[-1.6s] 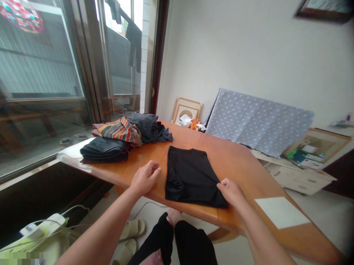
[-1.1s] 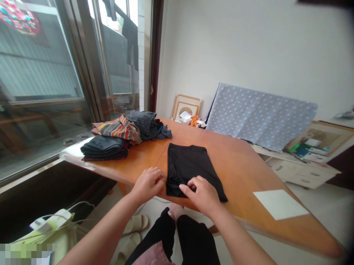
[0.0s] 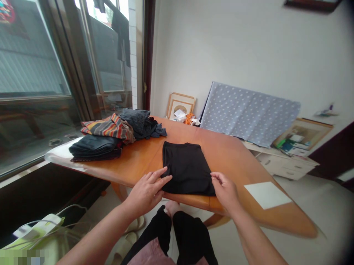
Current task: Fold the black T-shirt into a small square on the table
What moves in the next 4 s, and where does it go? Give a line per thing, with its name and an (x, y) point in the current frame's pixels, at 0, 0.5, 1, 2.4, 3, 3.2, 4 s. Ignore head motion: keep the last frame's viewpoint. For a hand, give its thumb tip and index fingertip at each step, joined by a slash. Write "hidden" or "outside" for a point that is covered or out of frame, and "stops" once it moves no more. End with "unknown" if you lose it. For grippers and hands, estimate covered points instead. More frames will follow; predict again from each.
black T-shirt: (186, 169) (188, 169) (189, 169) (190, 159) (193, 154) (200, 144) (211, 160)
right hand: (214, 179)/(210, 176) (220, 194)/(215, 188) (215, 189)/(213, 188) (195, 183)/(194, 181) (220, 168)/(220, 170) (242, 138)/(245, 131) (269, 129)/(272, 124)

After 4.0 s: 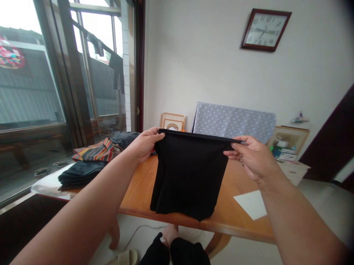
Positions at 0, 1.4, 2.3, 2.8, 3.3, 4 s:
black T-shirt: (189, 175) (190, 197) (191, 194) (191, 180) stops
left hand: (168, 136)/(166, 134) (162, 210)/(170, 211) (165, 202)/(170, 203) (174, 163)/(174, 166) (176, 164)/(173, 162) (173, 161)/(173, 158)
right hand: (230, 144)/(234, 140) (228, 230)/(220, 218) (225, 226)/(216, 216) (214, 176)/(210, 173) (208, 171)/(209, 177) (210, 171)/(211, 169)

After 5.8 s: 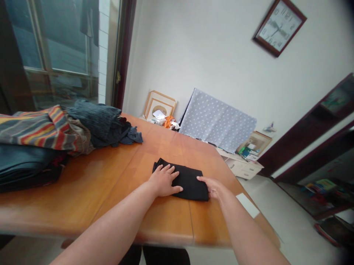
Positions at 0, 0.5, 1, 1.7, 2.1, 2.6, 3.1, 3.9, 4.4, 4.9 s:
black T-shirt: (185, 181) (181, 177) (167, 179) (166, 177) (164, 172) (167, 171) (170, 175) (169, 179) (171, 176) (169, 180)
left hand: (184, 189)/(180, 173) (184, 191)/(181, 176) (165, 152)/(171, 155) (152, 147)/(159, 152) (153, 147)/(159, 152) (163, 153)/(162, 150) (172, 169)/(173, 165) (176, 177)/(172, 165) (177, 187)/(173, 165) (176, 176)/(173, 163)
right hand: (197, 178)/(196, 180) (191, 169)/(188, 166) (169, 166)/(171, 164) (174, 165)/(173, 164) (164, 182)/(162, 179) (157, 190)/(152, 185) (161, 200)/(155, 191) (177, 190)/(179, 185) (179, 170)/(177, 162) (180, 170)/(179, 166)

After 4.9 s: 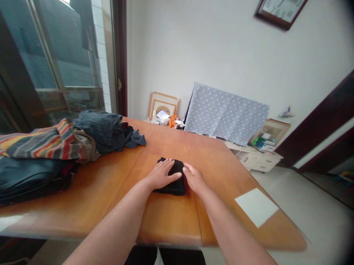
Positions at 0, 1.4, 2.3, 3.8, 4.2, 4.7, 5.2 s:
black T-shirt: (173, 180) (182, 170) (191, 184) stops
left hand: (179, 175)/(176, 162) (157, 151)/(165, 151) (176, 164)/(173, 170) (192, 186)/(190, 172) (181, 169)/(182, 163) (179, 169)/(178, 169) (180, 178)/(182, 176)
right hand: (184, 169)/(183, 164) (188, 168)/(188, 162) (217, 184)/(214, 184) (198, 179)/(199, 171) (222, 181)/(219, 178) (219, 188)/(216, 186) (217, 189)/(214, 187)

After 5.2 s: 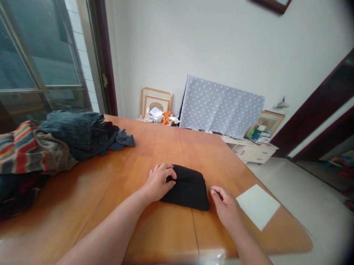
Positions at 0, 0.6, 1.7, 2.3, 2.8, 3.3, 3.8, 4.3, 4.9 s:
black T-shirt: (186, 187) (184, 187) (195, 180) (199, 177) (179, 180) (177, 180) (175, 180) (179, 180) (187, 185)
left hand: (172, 183)/(174, 180) (160, 163)/(161, 163) (167, 168)/(167, 168) (166, 165)/(166, 168) (159, 157)/(170, 167) (164, 161)/(167, 165) (165, 161)/(165, 165) (162, 168)/(162, 161) (188, 195)/(196, 173)
right hand: (214, 192)/(211, 188) (214, 192)/(211, 189) (203, 178)/(203, 176) (211, 174)/(212, 174) (197, 163)/(194, 163) (182, 167)/(187, 161) (192, 163)/(190, 158) (200, 168)/(199, 168) (197, 209)/(193, 204)

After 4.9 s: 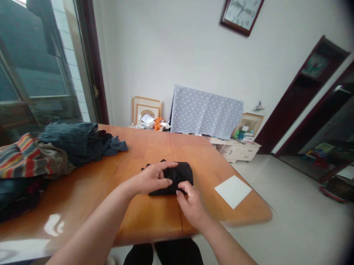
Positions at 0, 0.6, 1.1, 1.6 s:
black T-shirt: (173, 177) (163, 189) (162, 165) (173, 165)
left hand: (171, 182)/(178, 166) (144, 194)/(155, 192) (129, 150)/(128, 147) (142, 174)/(145, 169)
right hand: (180, 194)/(177, 191) (184, 194)/(183, 177) (197, 152)/(195, 150) (209, 175)/(202, 163)

